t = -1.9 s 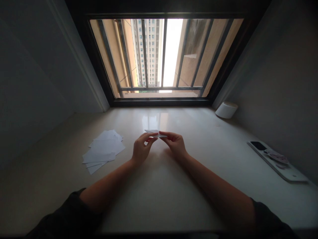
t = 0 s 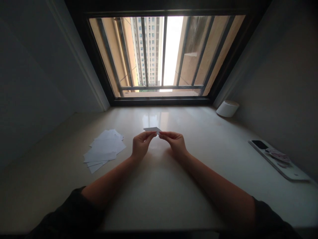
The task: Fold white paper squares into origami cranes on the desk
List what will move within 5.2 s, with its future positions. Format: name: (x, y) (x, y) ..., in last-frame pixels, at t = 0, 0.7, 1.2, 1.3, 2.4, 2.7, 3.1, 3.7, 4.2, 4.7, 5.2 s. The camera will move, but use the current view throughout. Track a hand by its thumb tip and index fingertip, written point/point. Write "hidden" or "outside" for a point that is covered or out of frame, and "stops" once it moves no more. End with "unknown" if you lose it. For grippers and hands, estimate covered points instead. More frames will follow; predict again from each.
left hand: (155, 135)/(156, 132) (156, 136)/(156, 133) (155, 136)/(155, 133) (155, 136)/(155, 133) (156, 136)/(155, 133) (156, 135)/(151, 134) (155, 135)/(147, 128) (154, 134)/(146, 129) (154, 135)/(147, 129) (156, 136)/(150, 129) (153, 135)/(148, 126)

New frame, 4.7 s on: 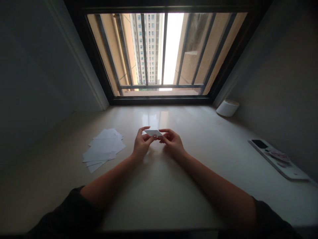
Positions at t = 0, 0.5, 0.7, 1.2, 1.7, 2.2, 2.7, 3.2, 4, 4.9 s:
folded white paper crane: (154, 133) (154, 134) (155, 134) (157, 127) (159, 131) (159, 132) (159, 133) (159, 132) (161, 131) (162, 131)
left hand: (156, 135)/(150, 128) (152, 135)/(148, 126) (153, 136)/(150, 125) (155, 135)/(154, 129) (151, 134)/(154, 131) (156, 136)/(156, 132) (156, 136)/(156, 134) (156, 137)/(156, 134) (157, 137)/(155, 131) (157, 136)/(156, 131)

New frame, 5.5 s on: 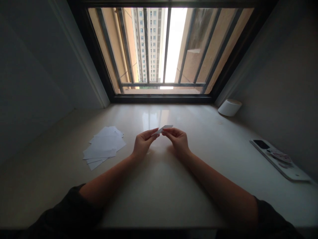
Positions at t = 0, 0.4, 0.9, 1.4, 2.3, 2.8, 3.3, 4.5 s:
left hand: (159, 136)/(158, 129) (159, 135)/(157, 130) (159, 136)/(158, 130) (160, 136)/(158, 129) (159, 135)/(161, 134) (160, 136)/(162, 136) (163, 139)/(164, 140) (164, 140)/(164, 143)

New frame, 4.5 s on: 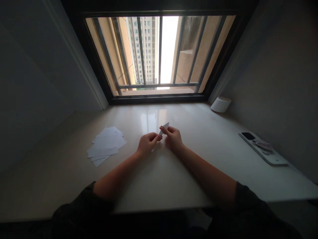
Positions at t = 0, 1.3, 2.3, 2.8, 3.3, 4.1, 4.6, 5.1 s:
folded white paper crane: (163, 129) (152, 129) (152, 130) (153, 130) (155, 128) (156, 129) (160, 130) (161, 129)
left hand: (161, 136)/(162, 139) (156, 133)/(156, 129) (155, 133)/(155, 131) (158, 134)/(158, 131) (156, 132)/(156, 130) (156, 131)/(155, 131) (157, 134)/(158, 131) (157, 134)/(157, 131)
right hand: (163, 127)/(162, 130) (159, 131)/(156, 130) (159, 132)/(156, 133) (159, 133)/(159, 133) (157, 135)/(159, 133) (157, 132)/(158, 134) (157, 135)/(157, 134) (159, 132)/(158, 132)

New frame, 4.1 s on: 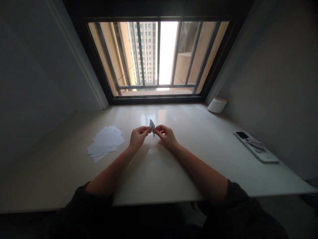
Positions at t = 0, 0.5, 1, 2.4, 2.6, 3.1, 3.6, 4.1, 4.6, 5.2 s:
folded white paper crane: (153, 127) (156, 128) (157, 127) (156, 127) (156, 127) (157, 129) (156, 131) (155, 133) (157, 134) (149, 127)
left hand: (152, 129)/(152, 129) (154, 132)/(154, 130) (153, 132)/(154, 130) (151, 130)/(151, 130) (152, 130)/(151, 130) (154, 133)/(152, 133) (157, 135)/(157, 137) (157, 136)/(156, 139) (158, 137)/(156, 141) (149, 127)/(149, 131)

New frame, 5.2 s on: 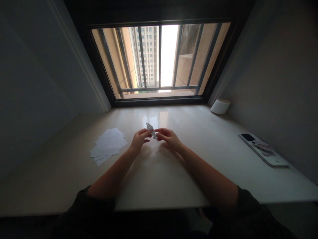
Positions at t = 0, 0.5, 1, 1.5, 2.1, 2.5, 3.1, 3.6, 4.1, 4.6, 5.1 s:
folded white paper crane: (152, 130) (152, 132) (153, 132) (154, 134) (156, 138) (154, 134) (155, 134) (156, 134) (156, 134) (154, 134) (153, 132)
left hand: (152, 129)/(152, 133) (152, 130)/(152, 134) (153, 131)/(153, 135) (154, 131)/(155, 136) (156, 133)/(157, 138) (153, 131)/(155, 133) (153, 130)/(155, 131) stops
right hand: (157, 135)/(154, 131) (157, 137)/(154, 128) (156, 138)/(154, 133) (157, 138)/(155, 136) (155, 140)/(154, 140) (156, 138)/(154, 135) (156, 134)/(155, 134) stops

